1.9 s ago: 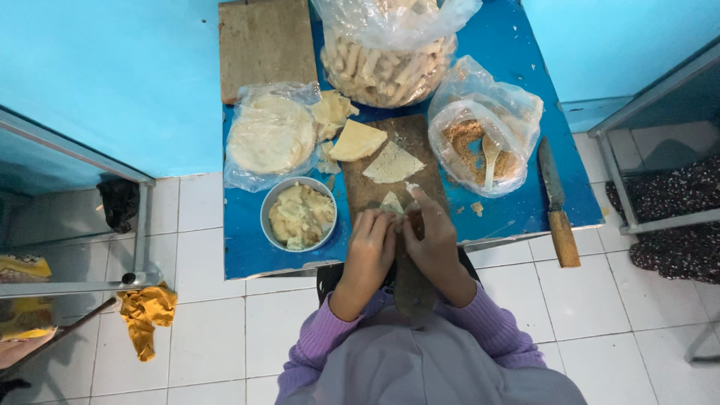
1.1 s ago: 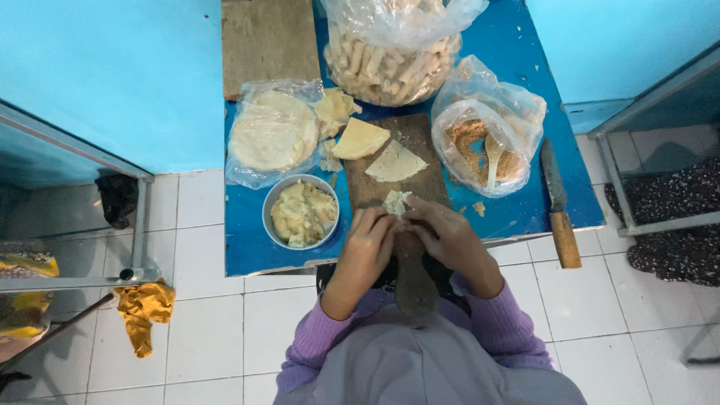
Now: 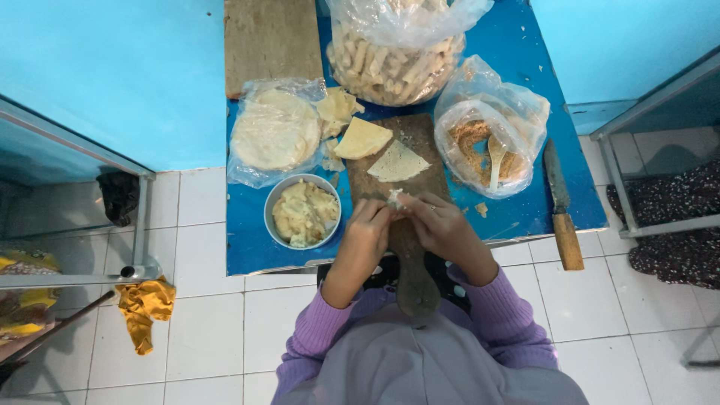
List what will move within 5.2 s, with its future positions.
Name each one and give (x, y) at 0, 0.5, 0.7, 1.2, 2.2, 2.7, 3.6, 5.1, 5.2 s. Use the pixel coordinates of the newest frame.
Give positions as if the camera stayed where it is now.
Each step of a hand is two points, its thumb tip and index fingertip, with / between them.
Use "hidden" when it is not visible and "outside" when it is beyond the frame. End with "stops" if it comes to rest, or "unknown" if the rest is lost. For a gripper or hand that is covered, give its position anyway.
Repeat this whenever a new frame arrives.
triangular pastry wrapper for a roll: (397, 164) (397, 164) (397, 164) (397, 164) (397, 164) (397, 164) (400, 159) (415, 151) (415, 166)
left hand: (388, 221)/(394, 214) (389, 221)/(394, 208) (390, 213)/(392, 209) (387, 209)/(388, 205) (395, 203)/(381, 175) (398, 195)/(389, 178) (375, 172)/(370, 158) (412, 143)/(401, 121) (413, 158)/(401, 137)
right hand: (408, 216)/(400, 193) (406, 215)/(402, 184) (408, 212)/(402, 179) (402, 210)/(393, 191) (407, 195)/(413, 165) (484, 161)/(470, 121) (490, 188)/(511, 170) (512, 164)/(527, 145) (511, 164)/(526, 145)

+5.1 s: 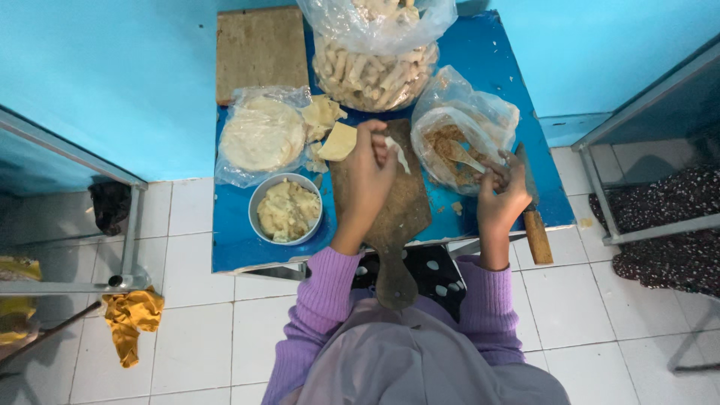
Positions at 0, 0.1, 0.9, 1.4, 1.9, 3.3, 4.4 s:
triangular pastry wrapper for a roll: (396, 154) (397, 168) (392, 200) (380, 204) (378, 206) (381, 205) (374, 200)
cream plastic spoon: (467, 160) (468, 159) (469, 160) (467, 171) (395, 205) (467, 167) (467, 167)
left hand: (395, 148)/(384, 127) (396, 162)/(383, 142) (380, 192)/(376, 178) (359, 209)/(351, 193) (358, 212)/(346, 191) (368, 218)/(371, 204) (370, 222)/(371, 211)
right hand: (490, 168)/(502, 150) (488, 168)/(502, 150) (499, 168)/(513, 153) (503, 182)/(515, 169) (432, 207)/(440, 189) (398, 214)/(409, 181) (382, 223)/(382, 191)

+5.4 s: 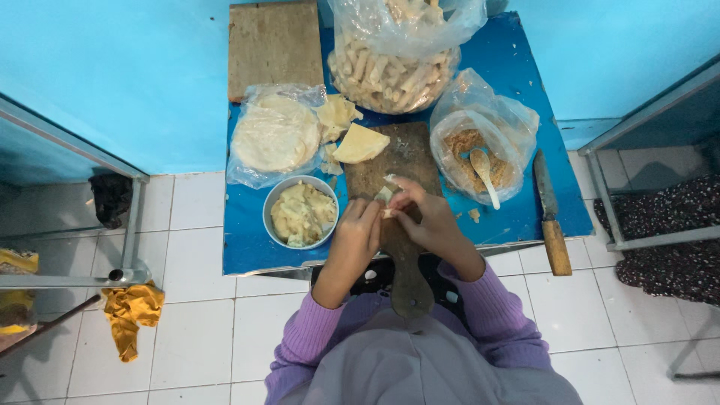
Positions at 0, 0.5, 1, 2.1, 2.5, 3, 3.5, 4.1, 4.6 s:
triangular pastry wrapper for a roll: (385, 199) (385, 199) (384, 195) (382, 184) (407, 206) hidden hidden hidden hidden
stack of wedge-shaped pastry wrappers: (360, 144) (360, 144) (360, 144) (360, 144) (360, 144) (360, 144) (351, 142) (371, 184) (382, 205)
left hand: (377, 216)/(380, 206) (378, 225)/(382, 212) (376, 208)/(379, 202) (374, 201)/(369, 174) (402, 215)/(382, 180) (398, 221)/(387, 189) (398, 220)/(388, 193) (377, 202)/(385, 189) (390, 226)/(395, 211)
right hand: (394, 215)/(393, 181) (395, 219)/(391, 189) (393, 206)/(387, 178) (387, 189)/(382, 160) (417, 209)/(411, 161) (433, 70)/(436, 45) (362, 148)/(336, 127) (390, 198)/(396, 160) (395, 225)/(405, 190)

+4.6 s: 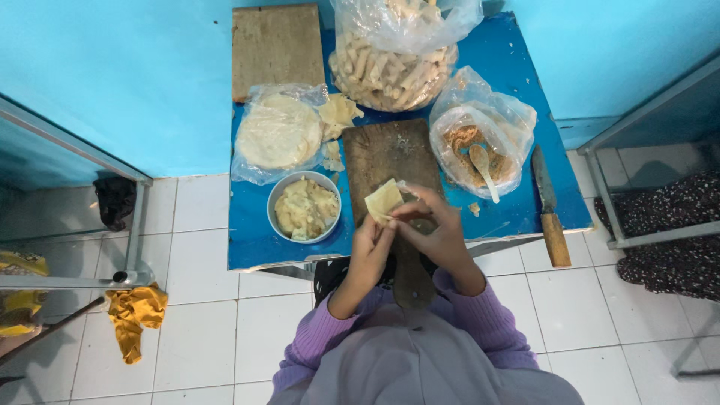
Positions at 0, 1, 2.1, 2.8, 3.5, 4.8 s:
stack of wedge-shaped pastry wrappers: (384, 201) (373, 212) (377, 213) (376, 222) (375, 216) (373, 239)
left hand: (392, 222)/(396, 207) (362, 224)/(375, 213) (385, 231)/(387, 209) (370, 230)/(375, 211) (366, 234)/(381, 218) (361, 236)/(376, 237)
right hand: (397, 221)/(406, 186) (401, 187)/(398, 167) (394, 220)/(399, 187) (408, 195)/(409, 171) (388, 233)/(391, 204) (426, 171)/(433, 161)

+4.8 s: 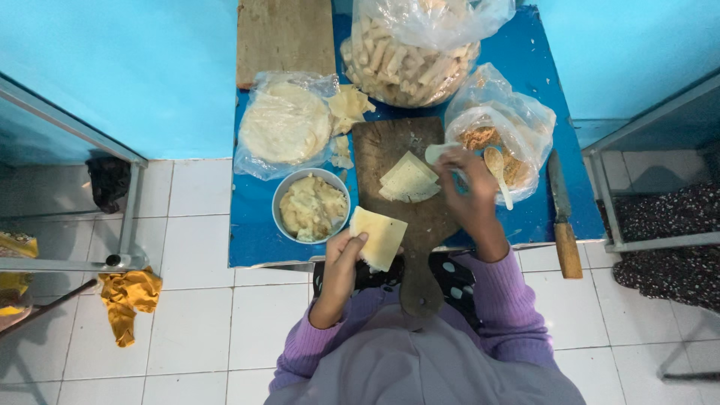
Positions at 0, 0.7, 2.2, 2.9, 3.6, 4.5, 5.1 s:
stack of wedge-shaped pastry wrappers: (377, 237) (376, 235) (384, 217) (374, 231) (373, 231) (388, 241) hidden
thin triangular pastry wrapper: (440, 154) (405, 191) stops
thin triangular pastry wrapper: hidden hidden hidden (430, 198) (434, 203) (421, 215) (418, 199)
left hand: (365, 234)/(379, 236) (364, 235)/(381, 231) (381, 233)/(385, 230) (360, 231)/(375, 224) (357, 232)/(374, 224) (400, 239)/(397, 220) (389, 210)/(399, 187)
right hand: (436, 171)/(445, 161) (417, 205)/(420, 188) (396, 231)/(401, 203) (446, 178)/(449, 151) (430, 194)/(425, 155) (429, 215)/(433, 175) (433, 187)/(430, 171)

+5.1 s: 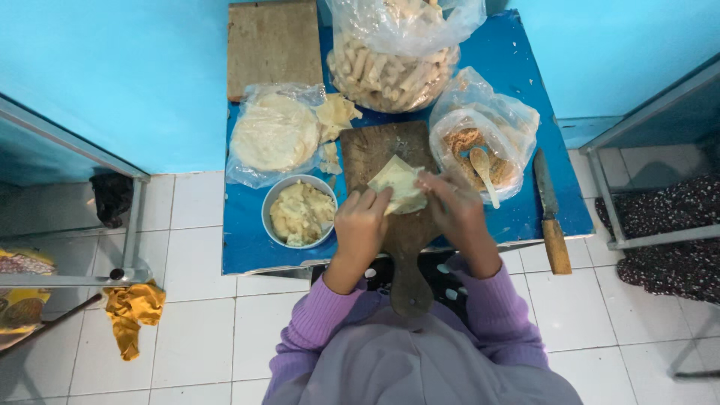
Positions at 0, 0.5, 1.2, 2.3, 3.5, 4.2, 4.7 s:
stack of wedge-shaped pastry wrappers: hidden hidden (407, 236) (359, 233) (387, 224) (382, 236) (356, 235)
thin triangular pastry wrapper: hidden hidden hidden hidden hidden (411, 232) (412, 208)
left hand: (381, 213)/(390, 190) (379, 228)/(383, 196) (394, 238)/(400, 225) (347, 234)/(348, 226) (391, 242)/(391, 239) (368, 238)/(370, 232) (342, 234)/(340, 231)
right hand: (422, 189)/(418, 174) (424, 222)/(418, 199) (413, 221)/(421, 185) (419, 202)/(416, 190) (403, 245)/(417, 209) (430, 224)/(433, 205) (420, 218)/(427, 212)

